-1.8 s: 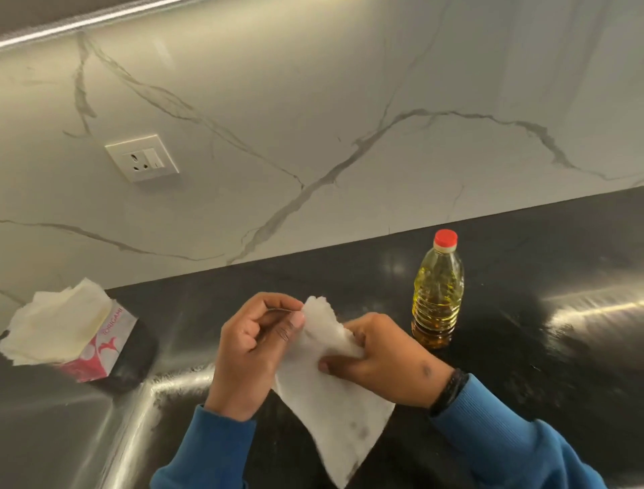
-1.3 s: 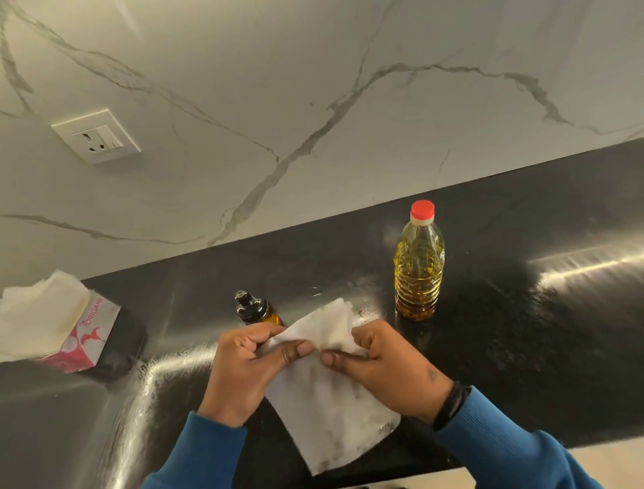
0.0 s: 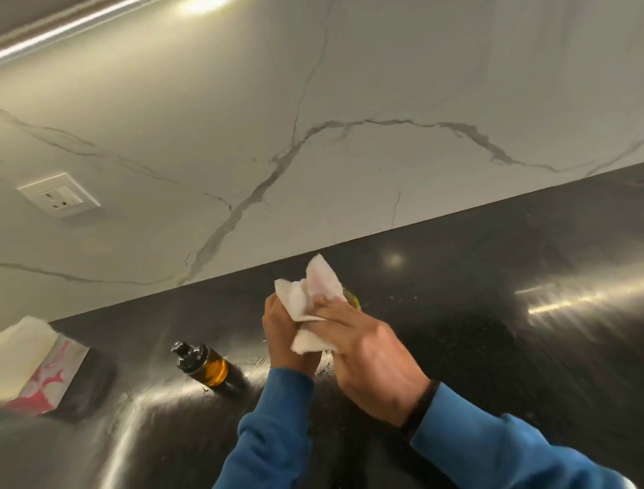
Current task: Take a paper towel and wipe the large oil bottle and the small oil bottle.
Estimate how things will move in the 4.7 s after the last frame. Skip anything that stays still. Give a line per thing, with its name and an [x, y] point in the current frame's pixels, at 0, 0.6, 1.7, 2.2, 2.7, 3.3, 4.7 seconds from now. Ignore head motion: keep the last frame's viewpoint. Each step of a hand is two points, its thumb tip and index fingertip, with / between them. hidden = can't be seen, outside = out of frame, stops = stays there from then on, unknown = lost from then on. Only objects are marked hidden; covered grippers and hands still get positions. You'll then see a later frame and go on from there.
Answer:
white paper towel: [310, 297] [356, 326] [348, 271] [358, 279] [374, 328] [376, 335] [377, 329]
large oil bottle with red cap: [347, 300] [329, 314] [329, 323] [340, 310] [345, 316] stops
left hand: [325, 306]/[311, 296] [331, 224]/[337, 231] [324, 267]/[334, 266] [325, 270]/[338, 266] [324, 260]/[340, 253] [305, 249]/[333, 262] [317, 234]/[335, 264]
right hand: [336, 339]/[304, 327] [367, 343]/[357, 318] [350, 311]/[337, 276] [360, 310]/[347, 289] [377, 347]/[362, 341] [380, 366]/[375, 332] [379, 358]/[373, 325]

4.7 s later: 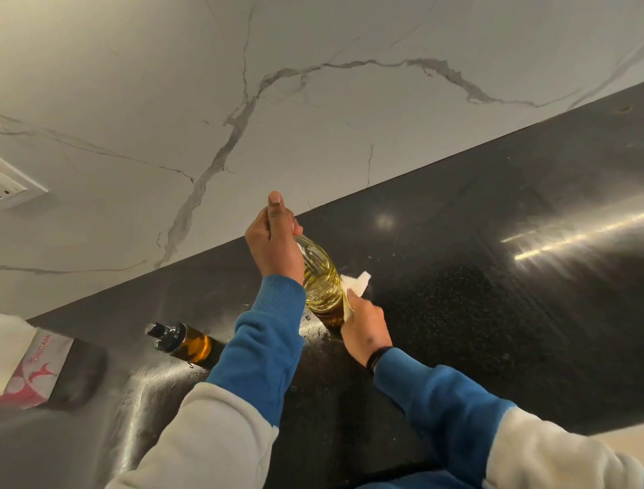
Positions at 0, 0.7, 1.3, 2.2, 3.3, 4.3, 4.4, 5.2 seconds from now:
white paper towel: [352, 289] [344, 268] [350, 282] [311, 220] [350, 277] [334, 239] [353, 277] [359, 287]
large oil bottle with red cap: [319, 278] [314, 272] [319, 273] [308, 271] [329, 275] [322, 271] [326, 277] [330, 273]
left hand: [271, 196]/[293, 226] [273, 197]/[300, 226] [272, 200]/[295, 224] [275, 195]/[297, 224] [272, 196]/[303, 220] [285, 192]/[302, 226] [289, 189]/[307, 227] [281, 196]/[309, 220]
right hand: [355, 318]/[348, 286] [349, 301]/[338, 273] [352, 301]/[339, 292] [326, 271]/[310, 230] [357, 298]/[343, 287] [344, 280]/[326, 253] [357, 302]/[348, 297] [363, 309]/[353, 306]

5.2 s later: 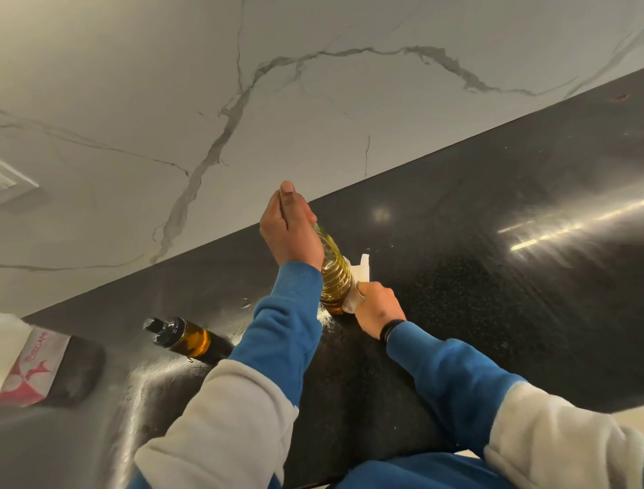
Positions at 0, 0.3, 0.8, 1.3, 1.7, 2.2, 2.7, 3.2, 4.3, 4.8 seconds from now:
white paper towel: [358, 279] [313, 201] [340, 235] [362, 287] [342, 235] [360, 263] [370, 277] [365, 252] [364, 255] [373, 282]
large oil bottle with red cap: [330, 264] [326, 266] [332, 266] [331, 266] [329, 264] [342, 266] [344, 262] [341, 256] [355, 257] [349, 263]
left hand: [279, 187]/[309, 211] [279, 190]/[303, 210] [279, 186]/[308, 207] [286, 180]/[311, 212] [290, 185]/[315, 214] [283, 187]/[316, 206] [314, 176]/[324, 214] [294, 180]/[326, 201] [304, 183]/[332, 205] [313, 175]/[328, 214]
right hand: [362, 300]/[353, 298] [330, 242]/[310, 211] [359, 266]/[335, 244] [374, 301]/[354, 293] [358, 269]/[337, 250] [365, 279]/[351, 287] [373, 308]/[362, 290] [364, 293]/[357, 252] [371, 277]/[358, 277] [375, 307]/[365, 288]

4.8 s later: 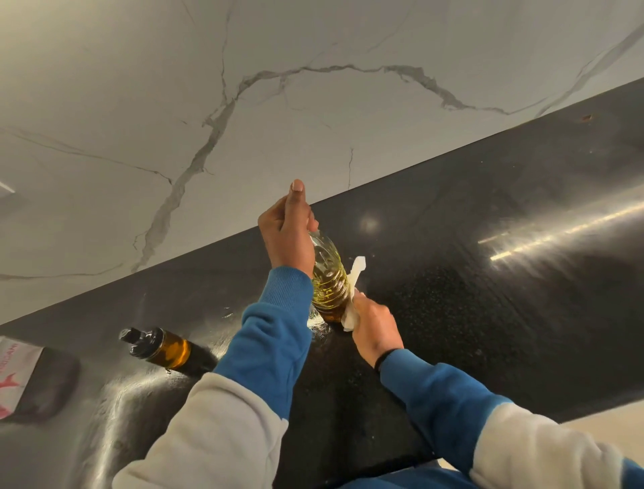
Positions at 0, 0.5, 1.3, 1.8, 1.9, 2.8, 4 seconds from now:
white paper towel: [353, 290] [304, 210] [334, 262] [299, 205] [308, 213] [346, 275] [317, 220]
large oil bottle with red cap: [326, 272] [327, 288] [328, 279] [321, 297] [324, 298] [330, 270] [321, 278]
left hand: [291, 185]/[306, 224] [273, 195]/[301, 217] [286, 191]/[303, 224] [274, 202]/[296, 216] [274, 201]/[299, 220] [278, 201]/[306, 209] [279, 198]/[301, 220]
right hand: [355, 315]/[345, 297] [334, 256]/[322, 229] [352, 284]/[332, 286] [327, 254]/[310, 226] [325, 256]/[313, 231] [351, 295]/[341, 292] [339, 263]/[323, 233]

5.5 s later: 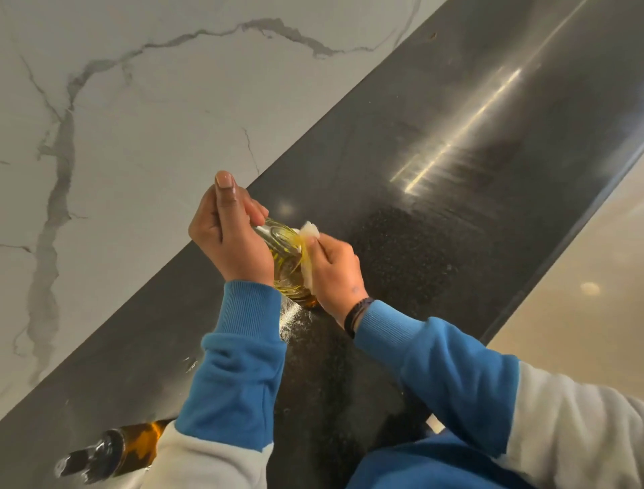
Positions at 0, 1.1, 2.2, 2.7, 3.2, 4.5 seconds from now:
white paper towel: [308, 252] [325, 277] [308, 246] [280, 222] [301, 226] [320, 250]
large oil bottle with red cap: [285, 257] [286, 261] [286, 254] [280, 251] [289, 250] [300, 256]
left hand: [219, 175]/[254, 210] [217, 190]/[250, 205] [217, 178]/[257, 205] [218, 178]/[257, 194] [224, 162]/[255, 206] [267, 191]/[269, 201]
right hand: [311, 236]/[306, 263] [333, 272]/[327, 290] [311, 244]/[297, 256] [288, 215]/[284, 244] [302, 212]/[295, 234] [318, 239]/[325, 261]

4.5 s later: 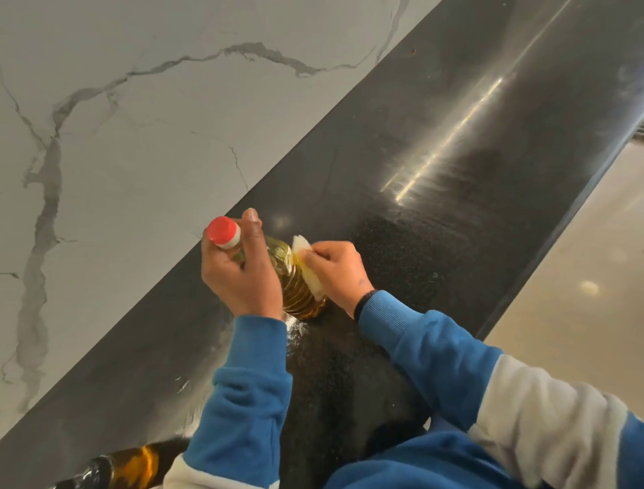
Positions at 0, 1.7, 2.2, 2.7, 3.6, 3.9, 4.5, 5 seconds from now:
white paper towel: [306, 264] [326, 201] [305, 216] [307, 249] [330, 233] [333, 224] [351, 250] [275, 14]
large oil bottle with red cap: [282, 272] hidden hidden [135, 206] [191, 198] [185, 201] [247, 159] [355, 189]
right hand: [303, 253]/[312, 274] [313, 197]/[274, 211] [316, 187]/[301, 221] [315, 233]/[292, 230] [331, 205]/[314, 226] [338, 203]/[320, 209] [336, 222]/[334, 246] [340, 30]/[291, 10]

